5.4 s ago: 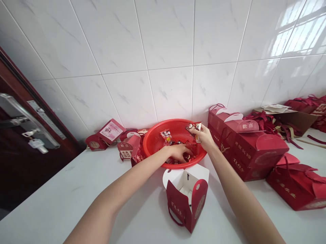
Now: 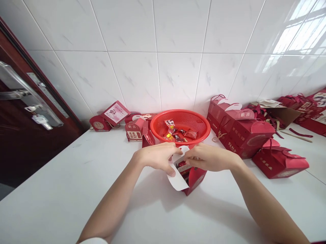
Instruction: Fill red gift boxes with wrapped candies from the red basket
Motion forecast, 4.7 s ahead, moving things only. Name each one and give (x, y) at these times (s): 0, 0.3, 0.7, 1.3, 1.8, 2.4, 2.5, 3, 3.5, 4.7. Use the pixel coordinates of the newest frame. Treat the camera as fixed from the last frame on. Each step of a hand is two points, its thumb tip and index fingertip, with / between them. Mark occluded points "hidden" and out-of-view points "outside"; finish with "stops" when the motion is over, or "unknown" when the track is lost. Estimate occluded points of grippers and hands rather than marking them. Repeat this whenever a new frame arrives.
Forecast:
red gift box with round gold emblem: (188, 177) (189, 177) (190, 181) (192, 177) (193, 177) (193, 177) (193, 178) (194, 177) (199, 180) (267, 172)
right hand: (187, 162)/(189, 171) (181, 165)/(188, 175) (183, 179)/(186, 177) (206, 178)/(212, 178) (209, 176)/(202, 166) (197, 171)/(197, 151) (200, 166)/(196, 152) (200, 168)/(195, 163) (218, 157)/(217, 153) (271, 149)/(275, 153)

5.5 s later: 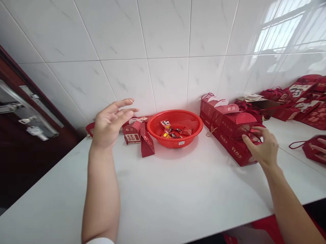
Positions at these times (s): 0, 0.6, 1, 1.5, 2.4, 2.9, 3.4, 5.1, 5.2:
red gift box with cream double-happiness panel: (132, 133) (131, 132) (124, 128) (192, 178) (193, 170) (193, 172) (190, 174) (179, 165) (179, 165)
left hand: (135, 112)/(132, 103) (127, 130)/(132, 123) (120, 118)/(121, 116) (190, 152)/(193, 156) (196, 187)/(185, 185) (190, 169)/(181, 174) unknown
right hand: (243, 134)/(249, 131) (215, 147)/(213, 134) (197, 146)/(193, 140) (203, 141)/(196, 139) (199, 163)/(195, 168) (201, 164)/(207, 171) (204, 176)/(191, 158) (169, 142)/(160, 136) (166, 142)/(159, 141)

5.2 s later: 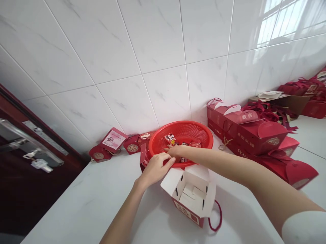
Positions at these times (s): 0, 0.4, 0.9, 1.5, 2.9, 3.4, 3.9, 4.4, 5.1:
bunch of red, yellow and silver wrapped candies: hidden (181, 140) (184, 138) (186, 130) (194, 128) (194, 128) (194, 131) (194, 128) (195, 125)
left hand: (174, 158)/(172, 166) (174, 158)/(167, 168) (176, 160)/(177, 164) (186, 159)/(186, 155) (184, 141)/(188, 140) (192, 146)/(191, 138) (188, 129)/(187, 127) (185, 121)/(184, 123) (183, 133)/(186, 126)
right hand: (173, 163)/(165, 161) (182, 145)/(177, 139) (175, 133)/(184, 132) (179, 120)/(186, 124) (190, 119)/(197, 124) (190, 119)/(196, 124) (188, 123)/(194, 127) (189, 121)/(192, 123) (193, 115)/(197, 121)

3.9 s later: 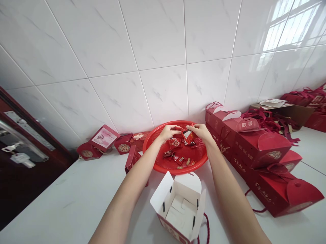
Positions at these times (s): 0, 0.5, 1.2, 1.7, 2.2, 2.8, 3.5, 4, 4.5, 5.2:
bunch of red, yellow and silver wrapped candies: (189, 136) (189, 133) (191, 129) (189, 132) (195, 126) (196, 125) (197, 126) (196, 135) (197, 139) (202, 134)
left hand: (183, 133)/(182, 130) (180, 124)/(180, 125) (178, 137)/(181, 130) (186, 129)/(184, 132) (182, 127)/(184, 131) (175, 148)/(176, 142) (170, 162)/(170, 156) (177, 154)/(174, 149) (181, 161)/(182, 156) (190, 146)/(177, 144)
right hand: (184, 126)/(190, 131) (184, 125)/(187, 127) (189, 118)/(194, 125) (184, 123)/(189, 128) (193, 117)/(197, 121) (196, 122)/(200, 121) (192, 123)/(195, 123) (191, 133)/(193, 131) (192, 135)/(195, 133) (200, 131)/(204, 131)

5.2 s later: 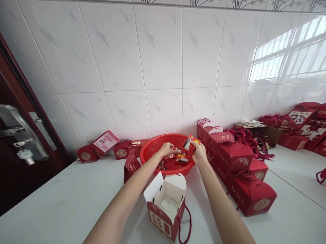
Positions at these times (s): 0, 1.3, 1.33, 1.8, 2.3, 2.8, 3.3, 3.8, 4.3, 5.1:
bunch of red, yellow and silver wrapped candies: (191, 143) (190, 142) (190, 143) (190, 143) (190, 143) (190, 144) (186, 146) (182, 149) stops
small red wrapped candy: hidden hidden hidden hidden (179, 149) (181, 135) (179, 138) (180, 142) stops
left hand: (182, 154)/(171, 152) (184, 149)/(183, 147) (185, 149)/(184, 147) unknown

